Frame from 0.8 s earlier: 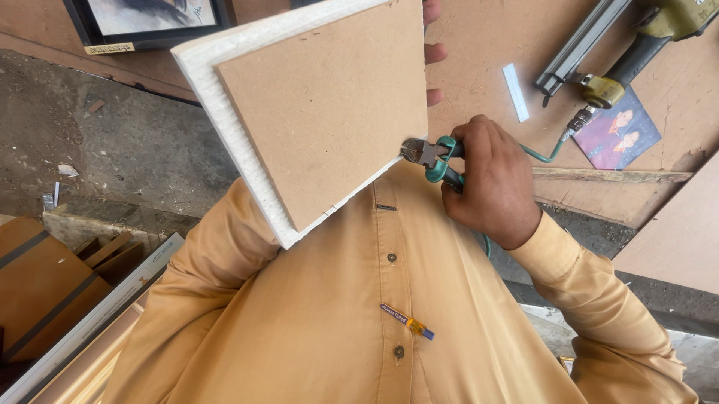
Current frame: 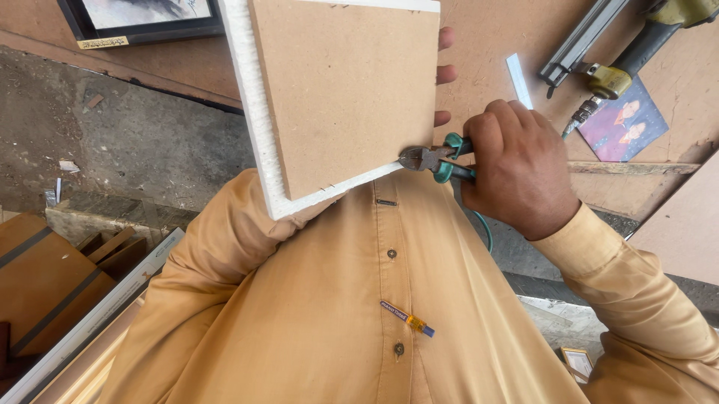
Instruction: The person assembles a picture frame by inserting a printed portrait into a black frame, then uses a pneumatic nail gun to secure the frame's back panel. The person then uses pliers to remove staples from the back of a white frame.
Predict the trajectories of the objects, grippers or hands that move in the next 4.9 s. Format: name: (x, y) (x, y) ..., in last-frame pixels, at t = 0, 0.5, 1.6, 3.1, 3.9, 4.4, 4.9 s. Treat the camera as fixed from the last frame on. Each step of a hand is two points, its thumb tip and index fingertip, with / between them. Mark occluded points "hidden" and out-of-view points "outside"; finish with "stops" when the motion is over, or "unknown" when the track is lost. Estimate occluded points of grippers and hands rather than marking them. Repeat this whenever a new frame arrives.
white frame with brown backing board: (337, 99) (302, 108) (314, 99) (358, 98) (332, 96) (337, 99) (331, 97)
teal-handled pliers: (440, 160) (427, 155) (428, 157) (423, 178) (428, 177) (415, 189) (411, 186)
left hand: (333, 42)/(418, 36) (311, 41)/(386, 14) (293, 13)/outside (347, 42)/(411, 12) (328, 31)/(398, 0) (332, 29)/(403, 4) (333, 29)/(406, 6)
right hand: (463, 158)/(477, 137) (438, 174)/(450, 144) (443, 164)/(461, 140) (452, 176)/(453, 152) (420, 206)/(423, 178) (425, 195)/(435, 162) (417, 202)/(427, 177)

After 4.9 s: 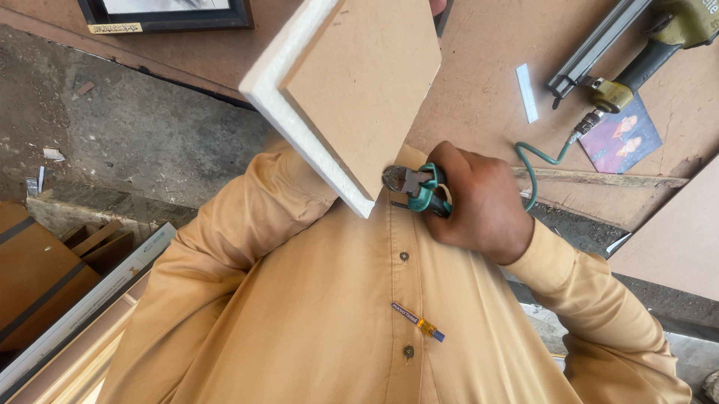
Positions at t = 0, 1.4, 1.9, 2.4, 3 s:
white frame with brown backing board: (351, 90) (354, 90) (374, 78) (425, 88) (480, 111)
teal-handled pliers: (420, 185) (430, 188) (404, 186) (524, 119) (560, 134)
empty black picture frame: hidden hidden hidden (381, 8) (339, 29)
left hand: (360, 21)/(433, 5) (345, 4)/outside (372, 16)/outside (447, 45)/(492, 22) (384, 81)/(412, 49)
right hand: (424, 201)/(437, 177) (430, 206)/(446, 181) (417, 196)/(432, 180) (503, 125)/(492, 104) (531, 127)/(539, 123)

